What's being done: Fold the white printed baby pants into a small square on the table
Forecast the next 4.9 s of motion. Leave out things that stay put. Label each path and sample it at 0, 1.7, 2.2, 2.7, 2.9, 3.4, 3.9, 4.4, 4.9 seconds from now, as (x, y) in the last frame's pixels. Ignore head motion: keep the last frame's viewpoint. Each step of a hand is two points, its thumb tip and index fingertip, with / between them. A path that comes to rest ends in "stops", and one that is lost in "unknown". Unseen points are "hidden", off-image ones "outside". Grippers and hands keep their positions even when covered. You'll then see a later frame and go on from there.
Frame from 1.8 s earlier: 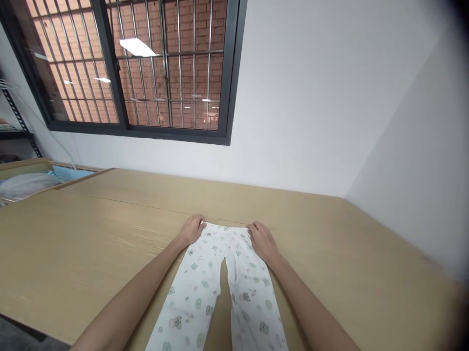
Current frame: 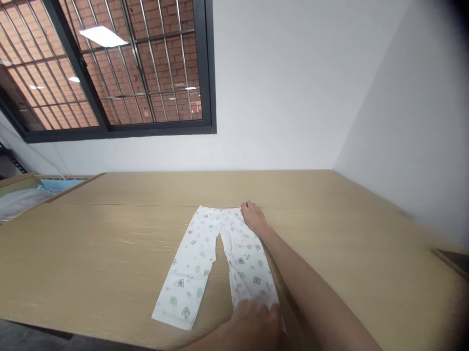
white printed baby pants: (220, 257) (190, 256) (193, 266) (200, 268) (207, 273) (207, 272) (213, 297) (215, 258) (215, 260)
right hand: (243, 209)/(242, 210) (162, 302)/(153, 279) (194, 219)/(194, 208) (199, 222)/(195, 212) (206, 231)/(198, 218) outside/(206, 339) (245, 348)/(228, 341) (224, 226)/(221, 224) (194, 323)/(172, 301)

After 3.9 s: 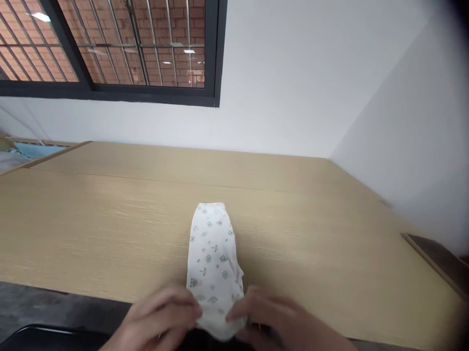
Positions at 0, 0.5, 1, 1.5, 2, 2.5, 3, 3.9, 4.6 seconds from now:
white printed baby pants: (214, 265) (212, 231) (214, 233) (212, 236) (214, 232) (214, 218) (215, 214) (215, 212) (217, 207)
left hand: (181, 306)/(198, 302) (202, 202)/(206, 202) (225, 294)/(226, 270) (225, 289)/(223, 259) (196, 259)/(205, 253) (197, 214)/(196, 221) (199, 202)/(198, 205) (216, 224)/(206, 201) (204, 211)/(206, 207)
right hand: (244, 308)/(229, 302) (223, 202)/(219, 201) (193, 286)/(172, 267) (205, 220)/(197, 207) (219, 220)/(216, 222) (228, 223)/(225, 221) (224, 204)/(225, 204) (221, 219)/(222, 200) (227, 207)/(228, 195)

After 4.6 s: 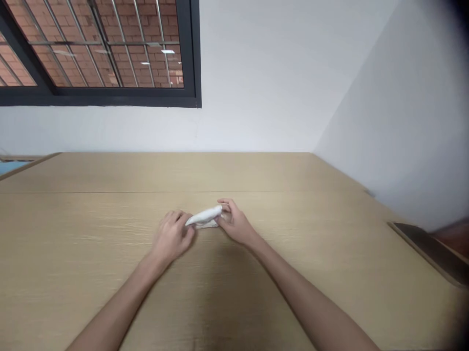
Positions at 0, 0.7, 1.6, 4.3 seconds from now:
white printed baby pants: (205, 217) (209, 228) (209, 228) (173, 299)
left hand: (191, 225)/(194, 219) (214, 252)/(223, 239) (217, 253)/(222, 239) unknown
right hand: (217, 216)/(216, 203) (215, 224)/(205, 208) (216, 219)/(212, 202) (225, 209)/(217, 206)

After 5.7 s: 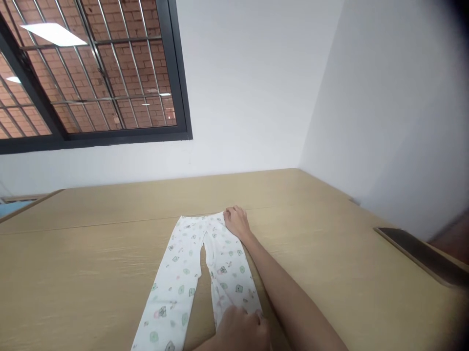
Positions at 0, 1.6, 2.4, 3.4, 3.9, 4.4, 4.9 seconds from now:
white printed baby pants: (201, 273) (181, 280) (177, 272) (197, 288) (200, 293) (186, 292) (202, 264)
right hand: (226, 212)/(225, 214) (193, 203)/(196, 200) (143, 332)/(135, 304) (188, 252)/(180, 242) outside (214, 312)/(208, 322) (202, 226)/(201, 219)

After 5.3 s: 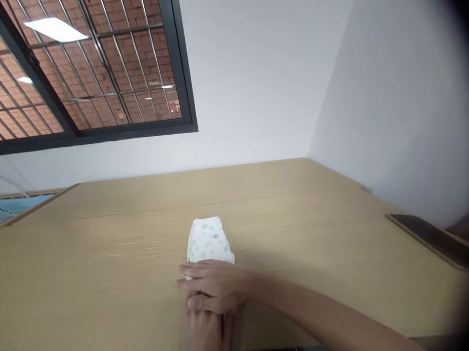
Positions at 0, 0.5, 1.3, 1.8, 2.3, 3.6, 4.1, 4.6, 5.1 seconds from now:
white printed baby pants: (210, 247) (210, 254) (208, 249) (209, 238) (209, 247) (207, 245) (211, 241) (220, 258) (217, 249)
left hand: (224, 307)/(219, 288) (227, 302)/(217, 274) (197, 285)/(202, 273) (191, 249)/(192, 258) (200, 253)/(202, 251) (211, 272)/(198, 243) (198, 254)/(202, 243) (211, 262)/(205, 249) (235, 295)/(233, 275)
right hand: (190, 304)/(175, 285) (197, 242)/(191, 226) (229, 288)/(211, 249) (225, 253)/(216, 247) (223, 239)/(219, 229) (214, 250)/(213, 228) (225, 250)/(214, 232) (224, 230)/(223, 220) (211, 266)/(199, 260)

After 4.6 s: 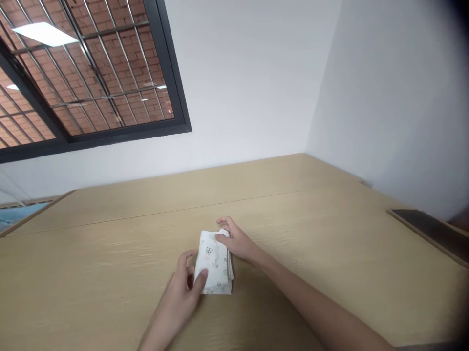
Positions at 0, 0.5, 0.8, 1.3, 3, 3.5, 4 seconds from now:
white printed baby pants: (214, 263) (210, 254) (211, 257) (214, 260) hidden hidden (178, 316)
left hand: (204, 268)/(198, 254) (229, 303)/(227, 281) (227, 302)/(223, 273) (199, 264)/(191, 274) unknown
right hand: (218, 233)/(217, 222) (202, 274)/(191, 267) (209, 255)/(201, 239) (219, 230)/(216, 225) unknown

